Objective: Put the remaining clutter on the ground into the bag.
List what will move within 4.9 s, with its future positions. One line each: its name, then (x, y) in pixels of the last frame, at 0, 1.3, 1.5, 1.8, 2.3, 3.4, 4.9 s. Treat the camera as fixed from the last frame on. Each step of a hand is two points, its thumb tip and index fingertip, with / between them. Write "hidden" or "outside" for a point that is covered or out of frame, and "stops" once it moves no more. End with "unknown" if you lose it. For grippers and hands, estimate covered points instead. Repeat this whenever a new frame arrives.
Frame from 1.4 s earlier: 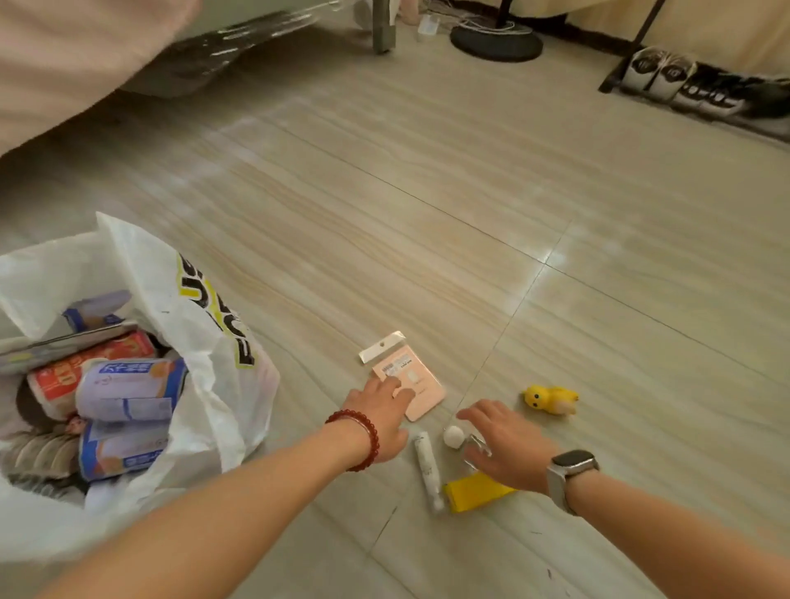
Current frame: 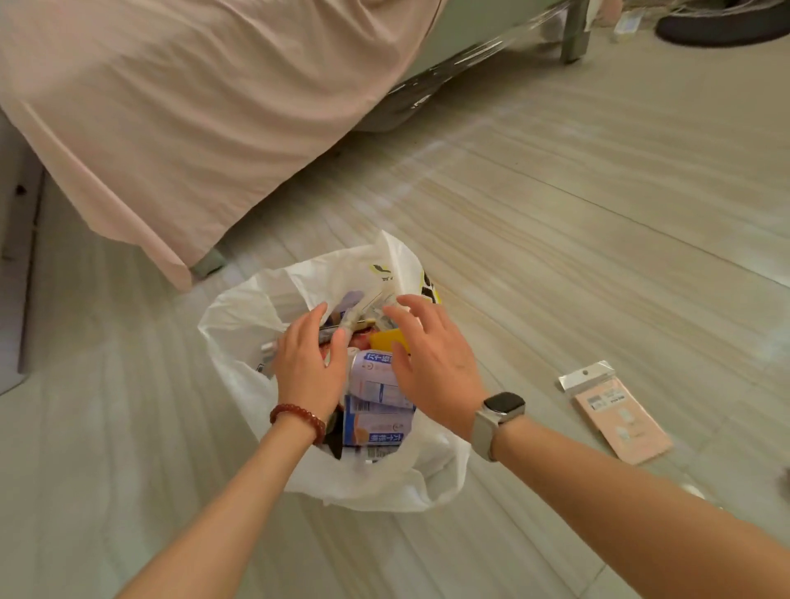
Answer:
pink flat packet: (617, 415) (623, 432) (627, 454) (629, 456) (448, 326) (394, 338) (394, 338)
white ball trinket with tag: hidden outside outside (744, 472) (553, 335) (316, 360) hidden
yellow duck toy: outside outside outside outside (586, 349) (343, 311) hidden
white plastic shopping bag: (339, 371) (339, 371) (339, 371) (339, 371) (339, 371) (376, 403) (419, 376)
left hand: (339, 324)/(327, 301) (647, 458)/(597, 372) (642, 469)/(607, 391) (629, 432)/(623, 390) (419, 297)/(409, 275) (298, 330)/(293, 299) (286, 318)/(283, 369)
right hand: (401, 336)/(388, 304) outside (786, 504)/(784, 487) (737, 476)/(736, 458) (522, 343)/(531, 327) (334, 359)/(310, 325) (523, 258)/(533, 292)

